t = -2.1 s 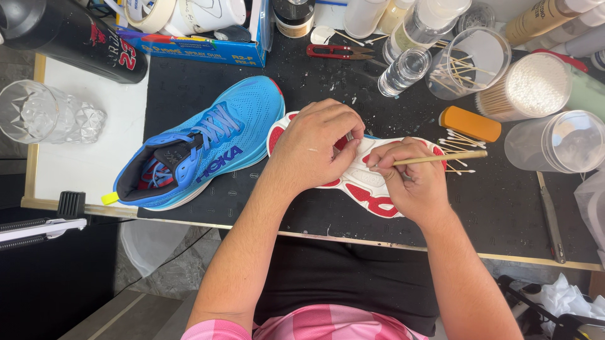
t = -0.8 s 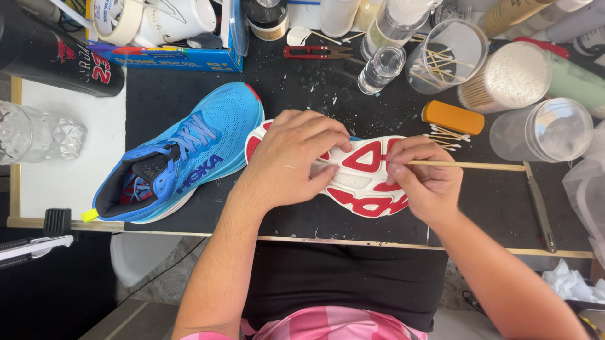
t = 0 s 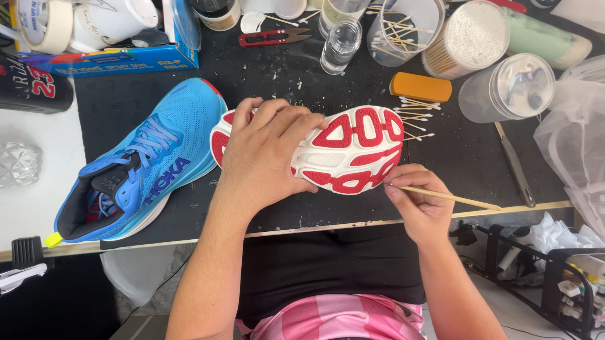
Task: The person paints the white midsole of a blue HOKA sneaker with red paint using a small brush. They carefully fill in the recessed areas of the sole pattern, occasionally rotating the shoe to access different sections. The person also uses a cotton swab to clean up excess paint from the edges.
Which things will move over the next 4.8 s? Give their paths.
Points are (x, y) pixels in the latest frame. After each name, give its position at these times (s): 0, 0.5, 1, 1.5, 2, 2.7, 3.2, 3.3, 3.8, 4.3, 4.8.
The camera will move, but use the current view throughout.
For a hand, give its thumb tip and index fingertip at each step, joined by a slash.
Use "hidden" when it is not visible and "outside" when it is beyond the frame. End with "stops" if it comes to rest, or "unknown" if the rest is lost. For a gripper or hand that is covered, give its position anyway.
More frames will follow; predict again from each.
small wooden-handled paintbrush: (441, 195) (407, 199) (428, 167) (363, 122) (338, 83) (314, 87) (333, 85) (332, 86) (332, 98) (330, 110) (337, 97)
left hand: (316, 193)/(321, 121) (315, 193)/(318, 105) (270, 184)/(227, 103) (278, 187)/(210, 123) (277, 185)/(217, 124) (277, 185)/(217, 123) (276, 189)/(216, 124) (276, 189)/(216, 125) (277, 192)/(218, 125) stops
right hand: (390, 189)/(396, 183) (357, 189)/(365, 184) (373, 169)/(380, 160) (310, 138)/(310, 126) (303, 127)/(302, 110) (304, 131)/(279, 103) (297, 126)/(295, 117) (295, 127)/(293, 117) (291, 130)/(288, 122) (289, 135)/(285, 128) (290, 126)/(289, 116)

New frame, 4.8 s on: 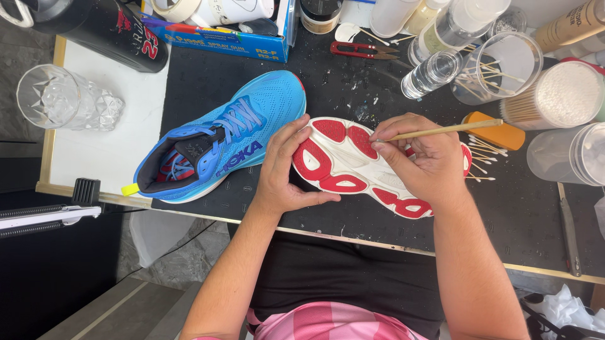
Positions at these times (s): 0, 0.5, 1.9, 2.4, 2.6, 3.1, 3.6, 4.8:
small wooden-handled paintbrush: (437, 131) (449, 123) (435, 131) (432, 140) (441, 126) (436, 138) (443, 138) (437, 181)
right hand: (377, 146)/(383, 137) (386, 142)/(394, 131) (375, 142)/(379, 134) (373, 150)/(375, 144) (375, 148)/(380, 141) (378, 147)/(380, 140) (380, 147)/(382, 141) (381, 185)/(384, 174)

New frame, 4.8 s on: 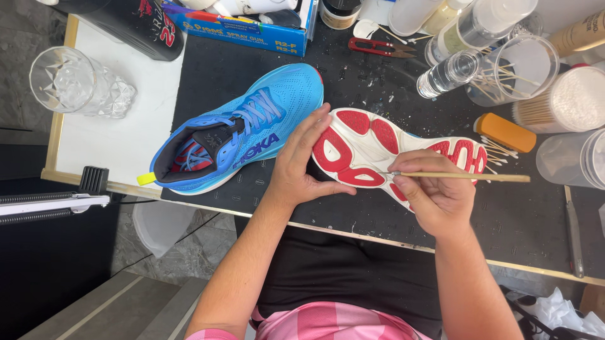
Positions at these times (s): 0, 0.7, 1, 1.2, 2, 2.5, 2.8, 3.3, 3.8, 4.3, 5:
small wooden-handled paintbrush: (456, 176) (467, 122) (439, 109) (435, 108) (434, 92) (428, 99) (433, 102) (417, 110) (464, 130) (420, 142) (408, 134)
right hand: (398, 179)/(403, 167) (401, 135)/(407, 123) (380, 126)/(378, 111) (379, 124)/(375, 110) (380, 121)/(383, 111) (375, 124)/(379, 116) (377, 124)/(379, 117) (376, 123)/(378, 123) (387, 138)/(405, 124) (371, 157)/(377, 144) (360, 145)/(364, 133)

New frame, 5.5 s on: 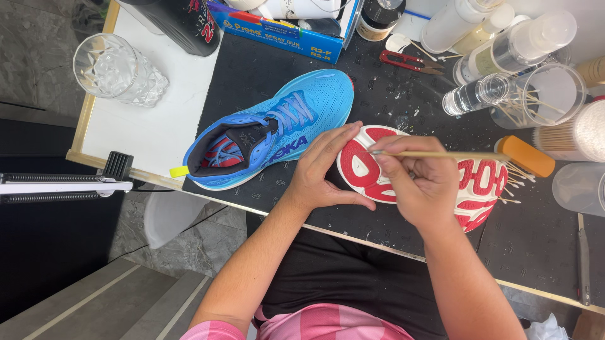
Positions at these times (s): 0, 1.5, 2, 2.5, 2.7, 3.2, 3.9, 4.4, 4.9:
blue sneaker with red and white sole: (421, 177) (422, 183) (435, 196) (438, 200) (436, 194) (431, 190) (432, 178) (415, 176) (416, 177)
small wooden-handled paintbrush: (439, 155) (543, 219) outside outside outside outside outside outside outside
wooden cotton swab: hidden hidden hidden hidden hidden hidden (510, 198) (527, 226) (546, 107)
left hand: (374, 213)/(357, 129) (373, 208)/(357, 137) (414, 236)/(433, 174) (422, 231)/(457, 168) (429, 241)/(470, 164) (471, 210)/(455, 165) (478, 200)/(455, 157) (457, 202)/(432, 161) (465, 201)/(436, 168)
right hand: (381, 159)/(388, 149) (504, 202)/(496, 190) (531, 217)/(523, 206) (557, 245)/(560, 231) (552, 245)/(569, 225) (540, 250)/(548, 233) (522, 214)/(529, 211) (536, 238)/(534, 222) (537, 109)/(542, 101)

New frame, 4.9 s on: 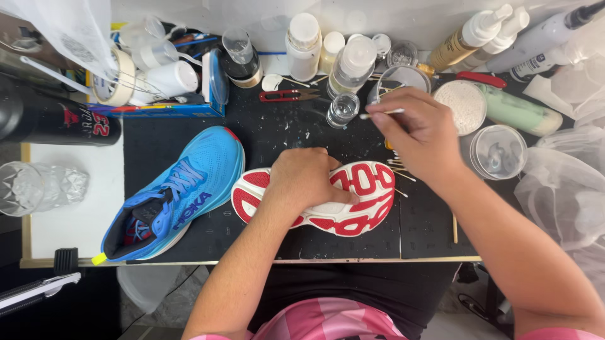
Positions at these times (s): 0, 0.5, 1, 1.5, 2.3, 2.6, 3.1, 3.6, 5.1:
blue sneaker with red and white sole: (315, 197) (303, 208) stops
wooden cotton swab: (382, 113) (365, 110) (382, 137) (374, 188) (367, 185) (367, 181) (373, 188) (365, 182) (362, 105)
left hand: (357, 207)/(333, 182) (341, 215)/(320, 188) (338, 219)/(331, 173) (344, 222)/(335, 171) (343, 222)/(334, 174) (343, 223)/(332, 177) (345, 222)/(334, 173) stops
right hand: (377, 117)/(377, 109) (356, 111)/(356, 106) (385, 143)/(389, 139) (371, 193)/(372, 185) (372, 192)/(364, 176) (373, 189)/(364, 173) (372, 194)/(366, 179) (361, 190)/(359, 179) (358, 105)/(362, 102)

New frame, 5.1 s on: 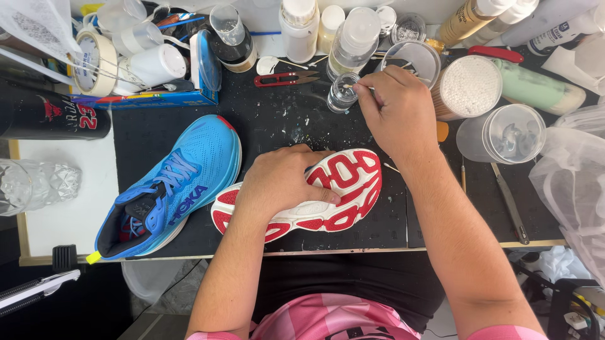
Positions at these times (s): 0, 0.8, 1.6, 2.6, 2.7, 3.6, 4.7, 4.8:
blue sneaker with red and white sole: (299, 195) (299, 193) (300, 193) (299, 193) (300, 193) (307, 190) (314, 191) (314, 191)
wooden cotton swab: (361, 87) (379, 185) (372, 173) (368, 169) (367, 165) hidden (386, 85) (400, 95)
left hand: (340, 211)/(332, 155) (339, 207)/(327, 162) (341, 208)/(329, 162) (339, 210)/(328, 161) (341, 209)/(329, 161) (346, 199)/(342, 159) (354, 197)/(335, 159) (352, 198)/(339, 155)
right hand: (357, 86)/(361, 83) (377, 189)/(375, 179) (370, 179)/(368, 169) (373, 175)/(370, 166) (371, 171)/(370, 164) (374, 83)/(383, 79) (378, 87)/(386, 79) (391, 103)/(397, 95)

